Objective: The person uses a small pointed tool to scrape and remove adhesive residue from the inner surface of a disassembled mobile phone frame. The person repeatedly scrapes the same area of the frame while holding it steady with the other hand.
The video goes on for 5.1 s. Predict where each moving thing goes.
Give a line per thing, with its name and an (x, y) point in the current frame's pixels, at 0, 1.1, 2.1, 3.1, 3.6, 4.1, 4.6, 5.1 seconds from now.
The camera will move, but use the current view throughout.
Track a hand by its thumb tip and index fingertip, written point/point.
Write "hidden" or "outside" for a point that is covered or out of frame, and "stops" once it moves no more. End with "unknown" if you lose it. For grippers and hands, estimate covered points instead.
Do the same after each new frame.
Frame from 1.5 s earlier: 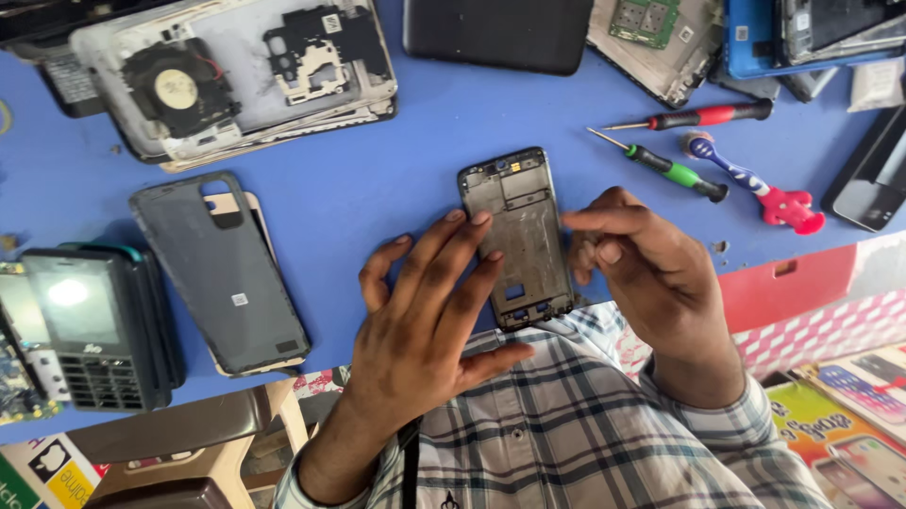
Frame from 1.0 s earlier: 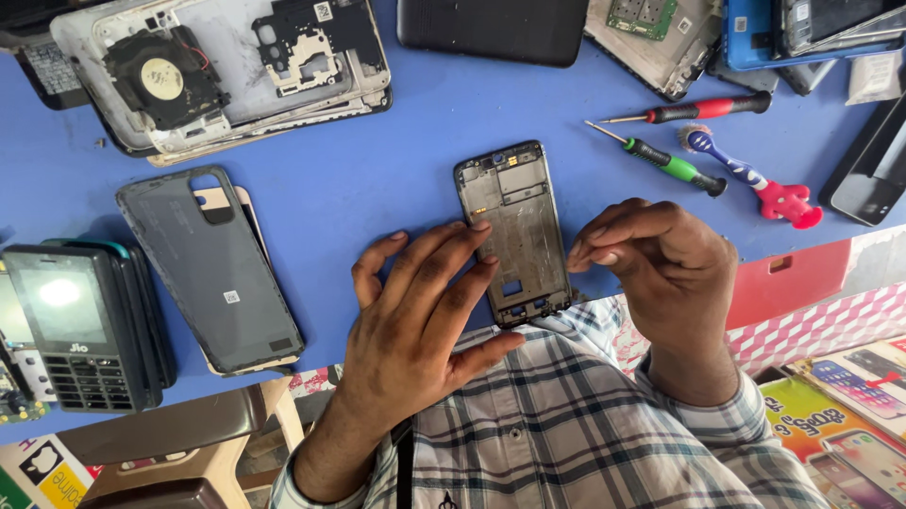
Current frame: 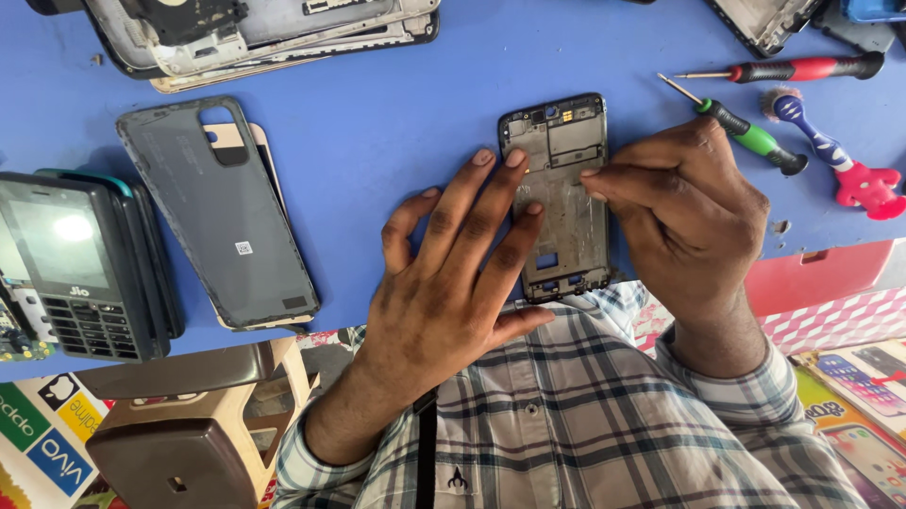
left hand: (556, 325)/(529, 219) (552, 295)/(522, 210) (551, 294)/(519, 213) (550, 296)/(520, 218) stops
right hand: (600, 180)/(600, 171) (615, 202)/(585, 197) (620, 200)/(596, 191) (610, 214)/(587, 206) (606, 220)/(582, 217) (609, 219)/(585, 214) (609, 215)/(587, 211) (612, 225)/(587, 216)

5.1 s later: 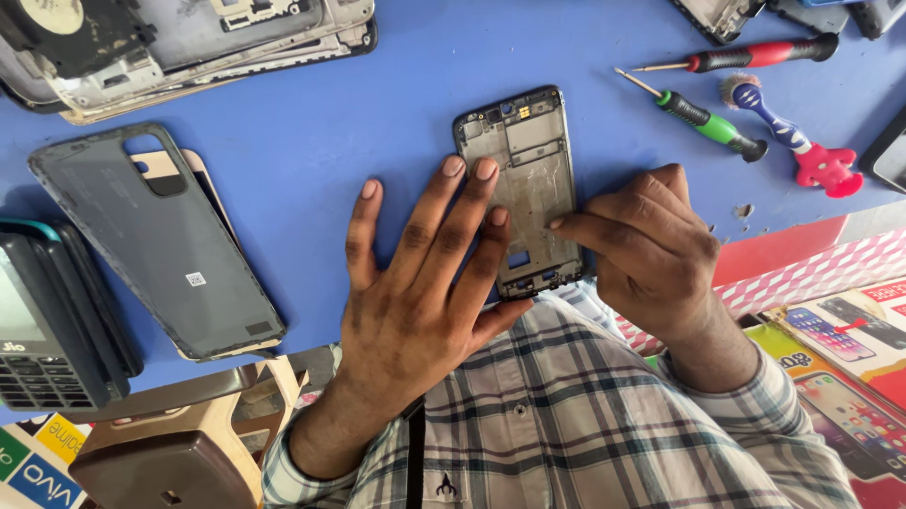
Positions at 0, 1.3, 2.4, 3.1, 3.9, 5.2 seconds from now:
right hand: (593, 227)/(567, 222) (572, 237)/(561, 232) (584, 241)/(564, 239) (582, 249)/(562, 241) (579, 240)/(556, 239) (575, 228)/(553, 227)

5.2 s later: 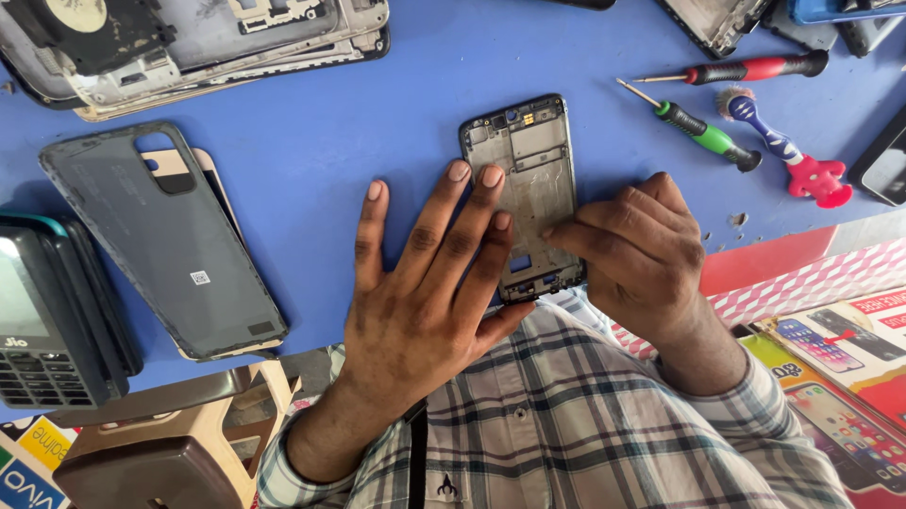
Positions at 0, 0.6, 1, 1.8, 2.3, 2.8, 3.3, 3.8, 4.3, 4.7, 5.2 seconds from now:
right hand: (577, 233)/(556, 231) (574, 243)/(554, 240) (578, 232)/(559, 230) (584, 239)/(560, 241) (583, 238)/(563, 232) (584, 231)/(562, 225) (584, 232)/(562, 229) (584, 236)/(563, 231) (587, 237)/(562, 229) (582, 250)/(561, 242) (581, 247)/(564, 244)

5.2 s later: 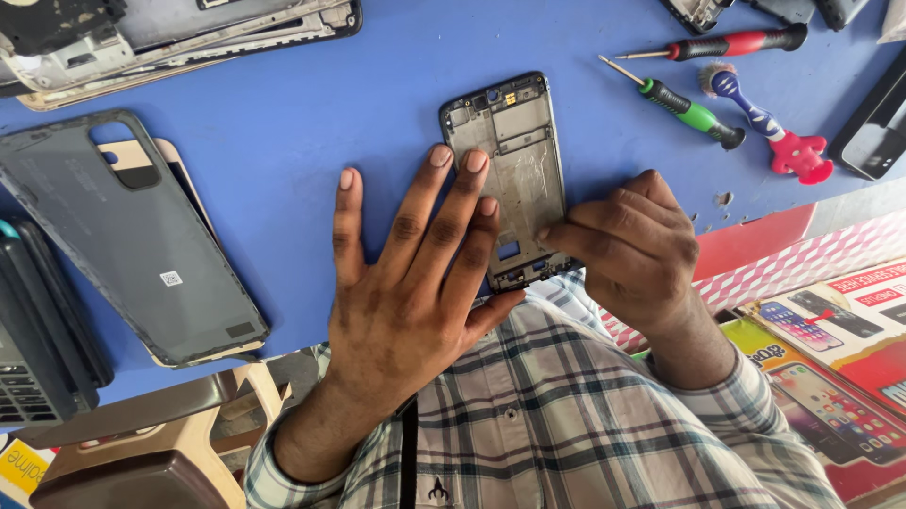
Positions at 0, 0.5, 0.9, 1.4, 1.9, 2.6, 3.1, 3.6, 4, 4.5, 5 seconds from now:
right hand: (569, 234)/(552, 232) (569, 231)/(552, 227) (566, 240)/(548, 235) (567, 241)/(554, 236) (564, 239)/(553, 235) (565, 240)/(550, 235) (569, 248)/(553, 245) (581, 236)/(554, 234) (564, 250)/(548, 249) (580, 235)/(557, 235) (584, 229)/(563, 233)

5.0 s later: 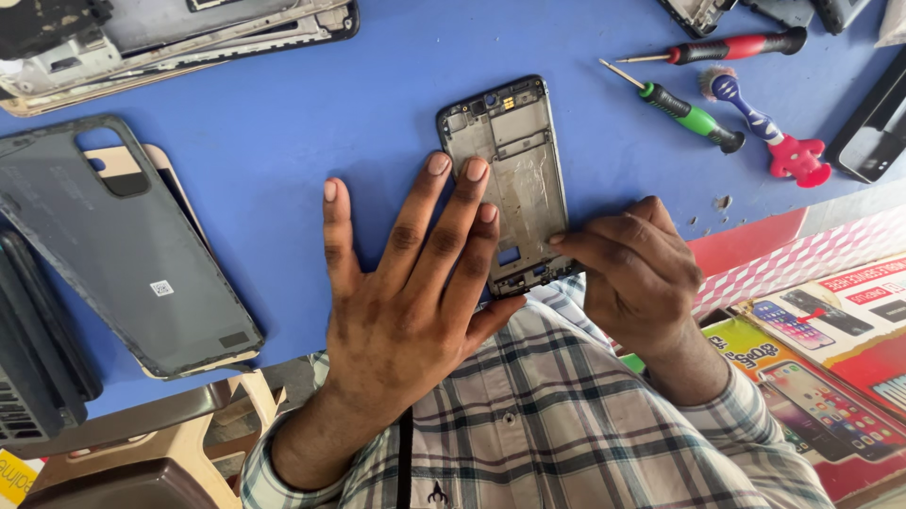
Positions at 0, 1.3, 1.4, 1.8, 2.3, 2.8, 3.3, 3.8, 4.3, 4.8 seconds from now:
gray metal phone frame: (505, 187) (506, 183) (505, 185) (506, 181) (504, 182) (503, 184) (500, 186) (506, 189) (504, 193) (505, 207)
left hand: (537, 290)/(478, 217) (530, 288)/(481, 219) (527, 291)/(480, 220) (529, 289)/(479, 218) (528, 285)/(477, 217) (526, 289)/(477, 220) (529, 288)/(476, 218) (536, 314)/(477, 222) (544, 298)/(474, 222) (553, 338)/(487, 217)
right hand: (586, 234)/(565, 238) (566, 247)/(546, 252) (576, 239)/(551, 246) (566, 254)/(552, 253) (567, 259)/(551, 252) (567, 258)/(549, 255) (579, 249)/(550, 243) (669, 212)/(674, 226) (709, 208)/(707, 212) (678, 227)/(686, 223)

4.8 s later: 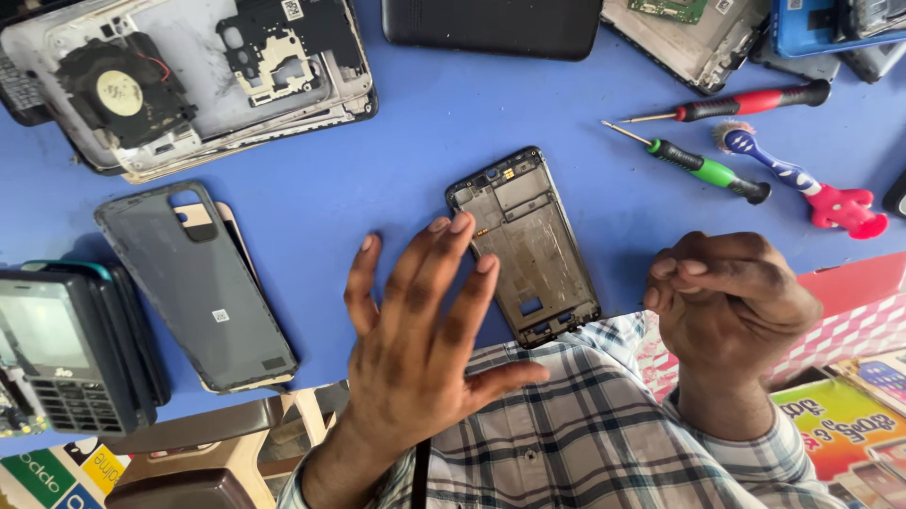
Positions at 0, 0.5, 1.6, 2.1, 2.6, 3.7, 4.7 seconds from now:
left hand: (554, 374)/(486, 260) (447, 333)/(422, 347) (516, 433)/(516, 424) (472, 398)/(433, 362) (552, 366)/(529, 273) (565, 335)/(540, 289) (560, 277)/(559, 272)
right hand: (682, 272)/(691, 268) (632, 256)/(629, 258) (559, 417)/(543, 421) (678, 328)/(683, 342) (684, 208)/(684, 222) (668, 203)/(674, 213) (667, 205)/(673, 214)

